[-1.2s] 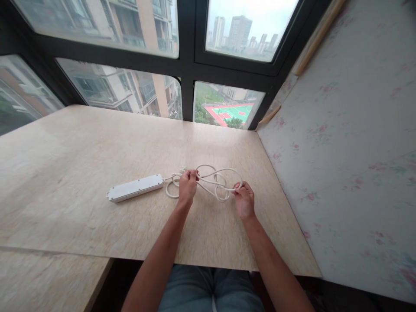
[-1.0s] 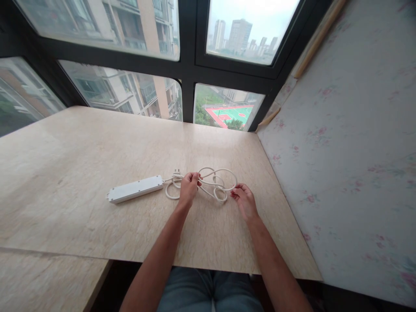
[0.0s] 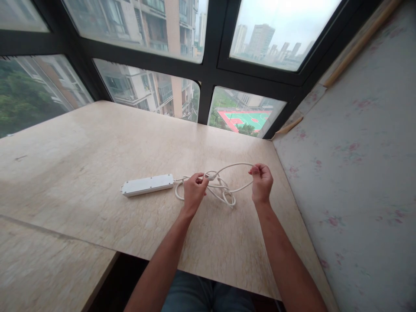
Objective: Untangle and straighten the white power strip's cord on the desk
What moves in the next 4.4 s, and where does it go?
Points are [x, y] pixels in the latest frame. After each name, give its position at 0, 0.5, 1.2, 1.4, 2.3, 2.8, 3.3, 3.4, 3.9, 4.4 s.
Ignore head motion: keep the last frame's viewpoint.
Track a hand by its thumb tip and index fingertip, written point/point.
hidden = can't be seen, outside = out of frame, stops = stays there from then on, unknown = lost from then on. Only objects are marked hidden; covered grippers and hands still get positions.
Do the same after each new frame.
white power strip with cord: [148, 185] [150, 184] [150, 185] [151, 185] [97, 184] [70, 188] [73, 186] [74, 187] [79, 183] [87, 182]
left hand: [207, 178]/[207, 176] [207, 175]/[205, 173] [218, 183]/[217, 171] [223, 189]/[221, 179] [171, 182]/[173, 171] [150, 170]/[151, 160] [221, 191]/[219, 181] [221, 192]/[219, 185] [218, 184]/[217, 181] [221, 196]/[223, 196]
right hand: [253, 166]/[254, 168] [261, 176]/[263, 180] [257, 181]/[259, 182] [260, 184]/[261, 179] [293, 174]/[300, 175] [286, 176]/[287, 177] [272, 196]/[272, 192] [271, 200]/[269, 194] [257, 212]/[245, 218] [251, 210]/[248, 204]

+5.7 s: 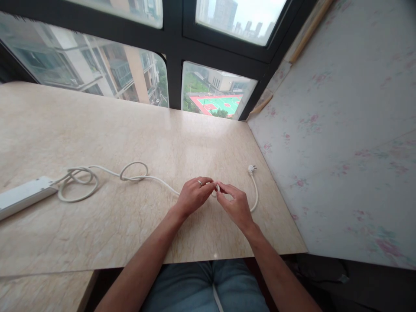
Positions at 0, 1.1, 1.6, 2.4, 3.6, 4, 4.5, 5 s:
white power strip with cord: [25, 197] [17, 200] [23, 200] [21, 199] [9, 204] outside outside outside
left hand: [213, 188]/[217, 185] [205, 181]/[203, 182] [213, 187]/[217, 185] [210, 185]/[216, 176] [153, 161]/[155, 164] [177, 159]/[179, 155] [177, 165]/[183, 165] [124, 187]/[120, 173]
right hand: [219, 192]/[213, 183] [228, 187]/[225, 182] [224, 190]/[219, 186] [225, 185]/[222, 183] [225, 190]/[225, 184] [221, 192]/[218, 192] [222, 200]/[219, 200] [222, 207]/[218, 204]

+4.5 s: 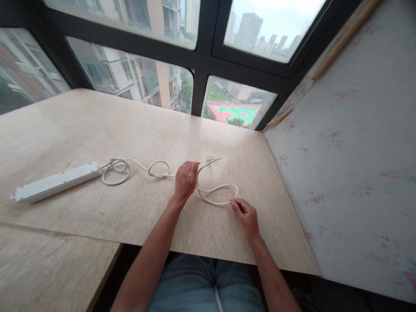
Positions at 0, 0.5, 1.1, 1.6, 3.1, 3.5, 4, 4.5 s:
white power strip with cord: [57, 182] [55, 186] [57, 196] [131, 202] [169, 175] [169, 174] [172, 175] [165, 179]
left hand: [196, 165]/[200, 166] [150, 178]/[149, 166] [168, 186]/[165, 185] [225, 200]/[215, 197] [227, 191]/[232, 179] [227, 179]/[229, 172] [220, 179]/[217, 173] [212, 180]/[200, 170]
right hand: [233, 203]/[230, 203] [232, 209]/[229, 206] [230, 217]/[226, 214] [231, 217]/[231, 205] [243, 188]/[245, 188] [238, 192]/[234, 185] [246, 188]/[240, 182] [247, 186]/[238, 182]

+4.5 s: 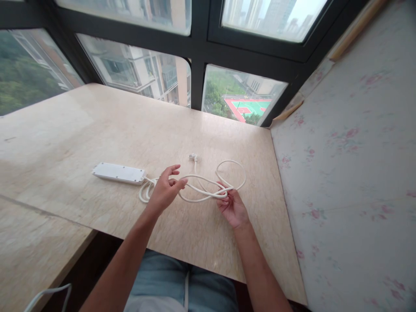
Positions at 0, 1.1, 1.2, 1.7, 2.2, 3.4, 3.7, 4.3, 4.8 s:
white power strip with cord: [119, 173] [128, 176] [128, 176] [124, 178] [127, 179] [127, 178] [124, 180] [127, 178] [126, 178]
left hand: [186, 178]/[179, 167] [160, 207]/[166, 204] [155, 211]/[164, 208] [213, 212]/[217, 194] [222, 203]/[209, 214] [155, 206]/[156, 204] [215, 223]/[211, 207] [198, 228]/[206, 225] [172, 237]/[179, 236]
right hand: [226, 188]/[220, 183] [238, 186]/[236, 176] [238, 186]/[236, 176] [235, 189]/[232, 176] [238, 190]/[237, 174] [235, 188]/[234, 179] [231, 190]/[230, 181] stops

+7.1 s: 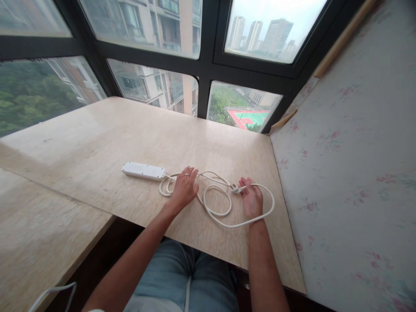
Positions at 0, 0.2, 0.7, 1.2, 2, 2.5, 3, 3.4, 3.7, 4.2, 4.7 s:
white power strip with cord: [144, 171] [143, 171] [137, 171] [128, 172] [163, 156] [108, 143] [153, 160] [170, 167] [189, 173] [192, 176] [214, 171]
left hand: [197, 183]/[198, 171] [190, 177]/[186, 166] [162, 183]/[169, 175] [153, 173]/[159, 169] [159, 174]/[163, 164] [132, 157]/[129, 149] [162, 170]/[163, 163] [182, 179]/[188, 174] [191, 191]/[205, 192] [193, 198]/[205, 194] [201, 203]/[201, 205]
right hand: [246, 182]/[246, 179] [244, 183]/[244, 187] [241, 196]/[239, 192] [249, 235]/[248, 242] [172, 193]/[165, 184] [216, 168]/[216, 170] [225, 177]/[218, 174] [200, 181]/[197, 175] [202, 173]/[195, 177] [203, 174]/[199, 179] [214, 175]/[219, 167]

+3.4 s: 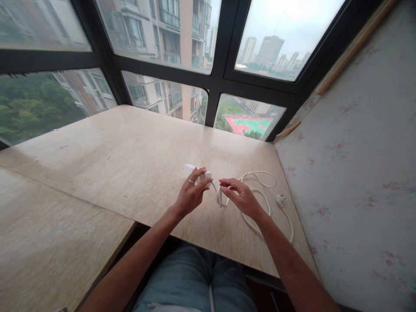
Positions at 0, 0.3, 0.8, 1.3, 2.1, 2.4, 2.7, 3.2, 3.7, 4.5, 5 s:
white power strip with cord: [197, 174] [213, 180] [215, 183] [236, 177] [232, 185] [223, 187] [224, 189] [227, 189] [223, 196] [224, 195] [227, 201]
left hand: [206, 185]/[212, 180] [214, 196]/[227, 197] [217, 203]/[230, 199] [224, 208]/[223, 210] [228, 202]/[228, 201] [232, 204]/[225, 200] [230, 217]/[227, 206] [221, 207]/[225, 205] [226, 192]/[228, 193] [221, 188]/[218, 192] [215, 184]/[211, 186]
right hand: [224, 187]/[219, 182] [224, 179]/[215, 183] [222, 181]/[217, 185] [234, 181]/[236, 174] [230, 189]/[230, 184] [222, 197]/[220, 186] [225, 201]/[219, 188] [228, 199]/[221, 183] [222, 191]/[216, 183] [219, 207]/[225, 190] [234, 213]/[235, 200]

